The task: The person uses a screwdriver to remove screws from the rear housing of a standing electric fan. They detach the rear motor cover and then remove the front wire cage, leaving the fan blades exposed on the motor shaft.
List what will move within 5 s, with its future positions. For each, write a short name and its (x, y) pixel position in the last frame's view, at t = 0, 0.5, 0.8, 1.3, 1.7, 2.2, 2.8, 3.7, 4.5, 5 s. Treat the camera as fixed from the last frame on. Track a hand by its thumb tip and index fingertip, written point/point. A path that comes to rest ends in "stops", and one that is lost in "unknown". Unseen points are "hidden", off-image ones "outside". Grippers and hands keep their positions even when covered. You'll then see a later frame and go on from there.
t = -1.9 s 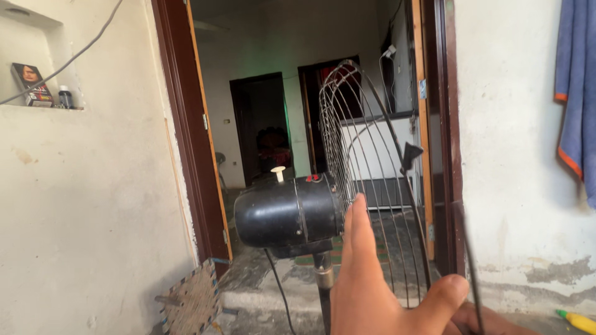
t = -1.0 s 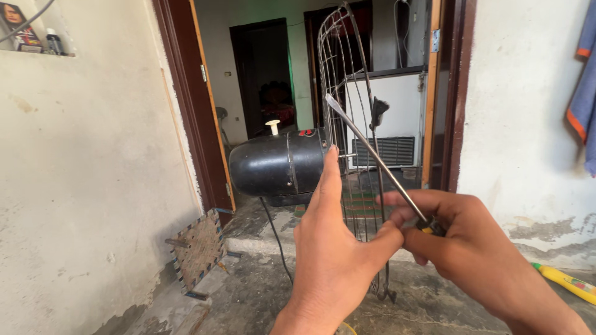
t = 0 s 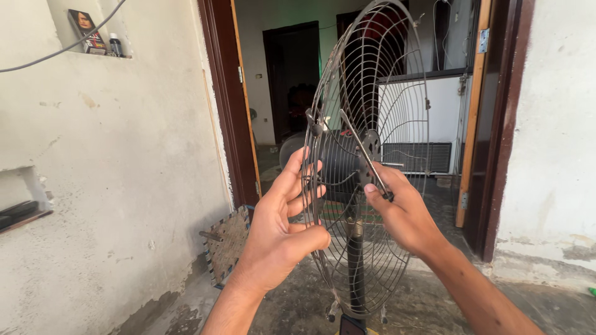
black standing fan with rear wire cage: (345, 160) (351, 157) (353, 158) (346, 161) (350, 165) (354, 163) (358, 163) (352, 163) (344, 169) (354, 166)
long black and yellow screwdriver: (371, 164) (357, 170) (348, 173) (333, 174) (323, 176) (358, 181) (413, 184) (424, 176) (430, 177) (484, 162)
left hand: (322, 229)/(307, 147) (274, 223)/(273, 144) (252, 219)/(258, 152) (236, 209)/(229, 183) (310, 230)/(308, 210) (321, 245)/(317, 197) (319, 249)/(320, 197) (316, 243)/(311, 193) (327, 214)/(298, 180) (375, 185)/(342, 149)
right hand: (366, 185)/(367, 161) (352, 194)/(364, 161) (342, 198)/(361, 170) (328, 197)/(349, 172) (321, 194)/(345, 172) (367, 197)/(367, 185) (399, 194)/(416, 173) (408, 197)/(419, 178) (406, 200)/(416, 205) (476, 180)/(521, 152)

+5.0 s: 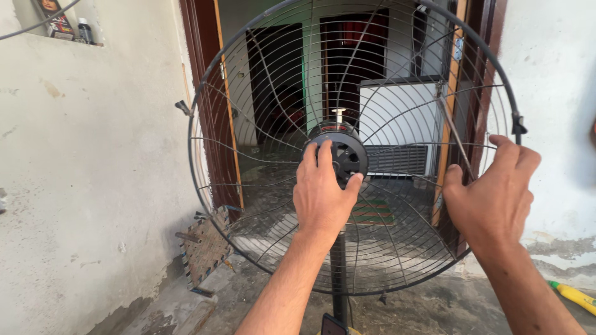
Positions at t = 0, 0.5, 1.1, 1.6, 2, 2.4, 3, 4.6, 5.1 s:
black standing fan with rear wire cage: (337, 158) (330, 153) (327, 155) (326, 151) (333, 152) (330, 155) (327, 154) (341, 171) (332, 168)
long black and yellow screwdriver: (464, 154) (491, 152) (518, 185) (492, 249) (401, 292) (317, 300) hidden hidden hidden
left hand: (358, 177)/(325, 141) (359, 182)/(331, 140) (342, 180)/(321, 138) (292, 162)/(294, 131) (291, 160)/(294, 134) (287, 160)/(292, 134) (291, 171)/(288, 138) (329, 134)/(315, 117) (329, 160)/(323, 138)
right hand: (456, 172)/(499, 143) (482, 165)/(509, 153) (501, 172)/(506, 167) (458, 198)/(470, 190) (378, 226)/(393, 216) (300, 232)/(312, 218) (306, 266)/(309, 255) unknown

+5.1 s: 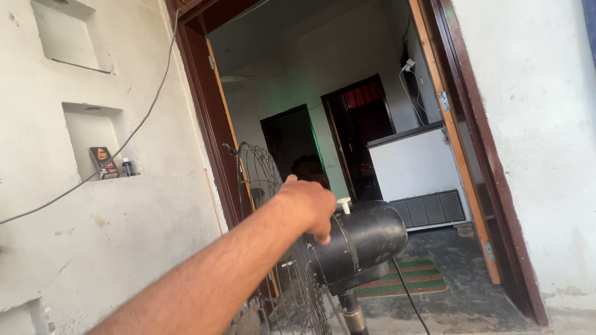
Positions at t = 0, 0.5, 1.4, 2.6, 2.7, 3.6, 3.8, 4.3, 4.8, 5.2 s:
long black and yellow screwdriver: hidden (343, 290) (330, 185) (313, 191) (311, 191) (305, 186) stops
left hand: (324, 245)/(319, 223) (282, 139)/(282, 131) (305, 236)/(307, 240) (306, 238)/(304, 234) (307, 236)/(306, 234) (314, 238)/(311, 231) (312, 239)/(310, 232) (311, 242)/(310, 234) (313, 241)/(311, 238) (312, 241)/(308, 233)

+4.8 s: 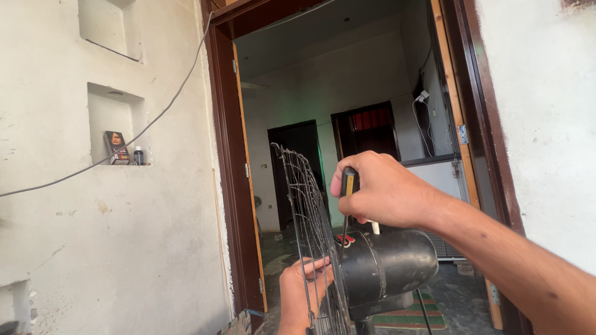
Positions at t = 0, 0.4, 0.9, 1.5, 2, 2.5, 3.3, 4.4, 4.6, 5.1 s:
black standing fan with rear wire cage: (358, 270) (356, 268) (353, 269) (354, 270) (357, 273) (360, 271) (354, 262) (324, 256) stops
long black and yellow screwdriver: (346, 217) (349, 213) (347, 215) (347, 218) (347, 222) (343, 231) (396, 267) outside outside (484, 151)
left hand: (334, 268)/(330, 263) (333, 268)/(328, 258) (328, 267)/(326, 259) (329, 269)/(330, 261) (331, 269)/(333, 264) (334, 268)/(331, 260) (306, 300)/(308, 293) outside outside (477, 163)/(489, 181)
right hand: (343, 205)/(344, 196) (345, 197)/(351, 197) (342, 200)/(350, 202) (343, 204)/(350, 206) (338, 208)/(347, 209) (339, 223)/(336, 208) (389, 252)/(399, 243) outside (489, 302)/(500, 310) (499, 117)/(513, 135)

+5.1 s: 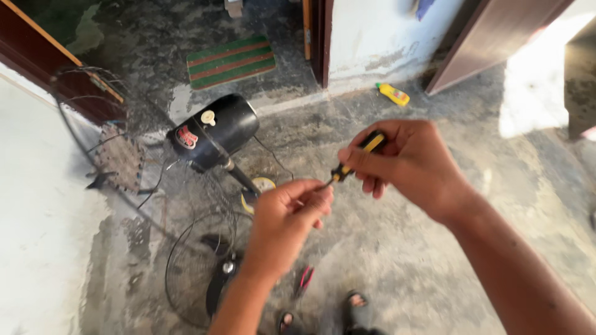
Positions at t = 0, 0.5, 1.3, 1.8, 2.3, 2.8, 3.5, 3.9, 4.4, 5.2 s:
long black and yellow screwdriver: (333, 179) (480, 114) outside outside outside outside outside (72, 60) (159, 115) (195, 154)
left hand: (328, 195)/(333, 191) (351, 156)/(342, 143) outside outside outside outside outside (61, 57)/(64, 61) (154, 116)/(154, 115) (192, 155)/(191, 153)
right hand: (349, 154)/(355, 159) (564, 83)/(542, 85) outside outside outside outside outside (82, 51)/(82, 59) (156, 107)/(161, 111) (198, 154)/(199, 156)

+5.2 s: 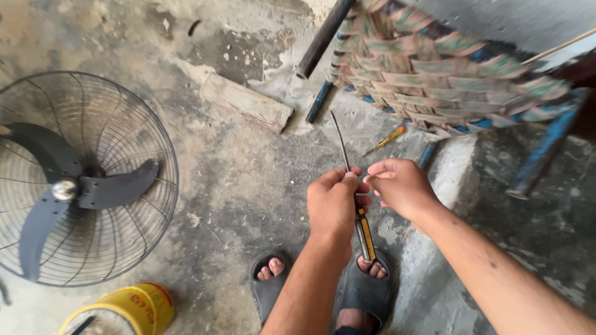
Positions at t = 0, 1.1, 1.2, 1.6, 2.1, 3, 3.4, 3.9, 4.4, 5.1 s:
long black and yellow screwdriver: (353, 188) (342, 174) (341, 173) (339, 170) (333, 174) (354, 173) (350, 157) (346, 172) (311, 265) hidden
small amber tester screwdriver: (387, 140) (380, 126) (384, 135) (371, 153) (351, 183) (349, 185) (344, 180) (341, 190) outside hidden
woven stool with metal legs: (438, 74) (438, 74) (438, 74) (438, 74) (438, 74) (438, 74) (434, 67) (428, 82) (483, 145) hidden
left hand: (353, 178)/(363, 174) (341, 165)/(349, 166) (340, 165)/(348, 165) (337, 159)/(345, 158) (335, 159)/(345, 162) (360, 161)/(370, 152) (359, 137)/(363, 140) (343, 135)/(363, 140) (297, 199)/(325, 197) unknown
right hand: (370, 181)/(370, 176) (376, 152)/(373, 139) (379, 151)/(373, 142) (377, 157)/(375, 152) (361, 162)/(357, 163) (436, 83)/(446, 57) (434, 66)/(457, 31) (440, 82)/(443, 72) (501, 140)/(512, 107) unknown

